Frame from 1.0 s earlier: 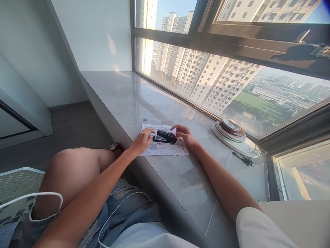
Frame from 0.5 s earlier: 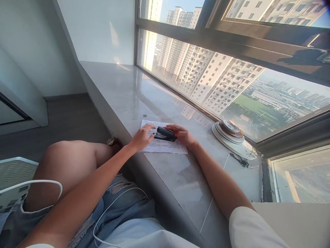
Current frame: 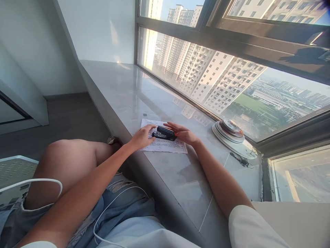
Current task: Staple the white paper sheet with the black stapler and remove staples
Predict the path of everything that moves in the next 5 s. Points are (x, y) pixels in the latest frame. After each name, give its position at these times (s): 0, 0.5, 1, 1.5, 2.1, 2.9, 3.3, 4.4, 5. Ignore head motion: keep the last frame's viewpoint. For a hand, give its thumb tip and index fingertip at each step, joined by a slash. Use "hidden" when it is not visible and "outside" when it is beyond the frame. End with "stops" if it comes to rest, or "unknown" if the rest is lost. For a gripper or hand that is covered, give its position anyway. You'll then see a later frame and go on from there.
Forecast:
left hand: (155, 137)/(157, 127) (153, 136)/(156, 127) (147, 125)/(148, 121) (148, 125)/(148, 125) (157, 132)/(159, 126) (161, 138)/(160, 136) (160, 138)/(159, 137) (159, 133)/(158, 132) (147, 123)/(149, 124)
right hand: (177, 135)/(168, 124) (166, 138)/(163, 131) (166, 136)/(160, 132) (168, 134)/(162, 130) (163, 135)/(164, 131) (163, 135)/(161, 134) (163, 134)/(161, 134) (163, 132)/(160, 132) (169, 128)/(167, 128)

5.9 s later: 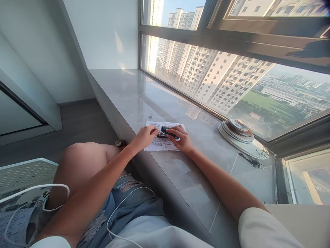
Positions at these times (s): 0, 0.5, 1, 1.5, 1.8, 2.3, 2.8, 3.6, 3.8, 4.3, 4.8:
small strip of staples: (150, 117) (150, 117) (150, 117) (150, 119) (149, 119) (149, 121) (149, 124) (151, 125) (152, 127) (155, 131) hidden
left hand: (161, 131)/(159, 136) (169, 135)/(167, 139) (166, 128)/(166, 130) (150, 118)/(153, 117) (148, 119)/(152, 118) (150, 119)/(152, 121) (150, 127)/(152, 125) (150, 127)/(154, 124) (152, 129)/(156, 126) (156, 133)/(157, 132) (156, 134)/(157, 132)
right hand: (169, 137)/(166, 132) (166, 141)/(164, 135) (171, 132)/(170, 129) (188, 125)/(185, 125) (190, 127)/(186, 127) (186, 126)/(181, 122) (173, 119)/(169, 118) (181, 118)/(177, 118) (173, 130)/(171, 126) (168, 135)/(166, 128) (168, 135)/(166, 128)

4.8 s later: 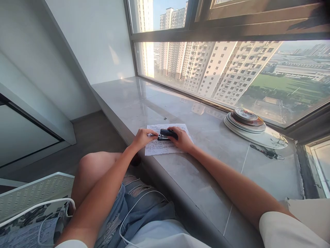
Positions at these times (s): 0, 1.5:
left hand: (158, 137)/(158, 135) (153, 132)/(155, 132)

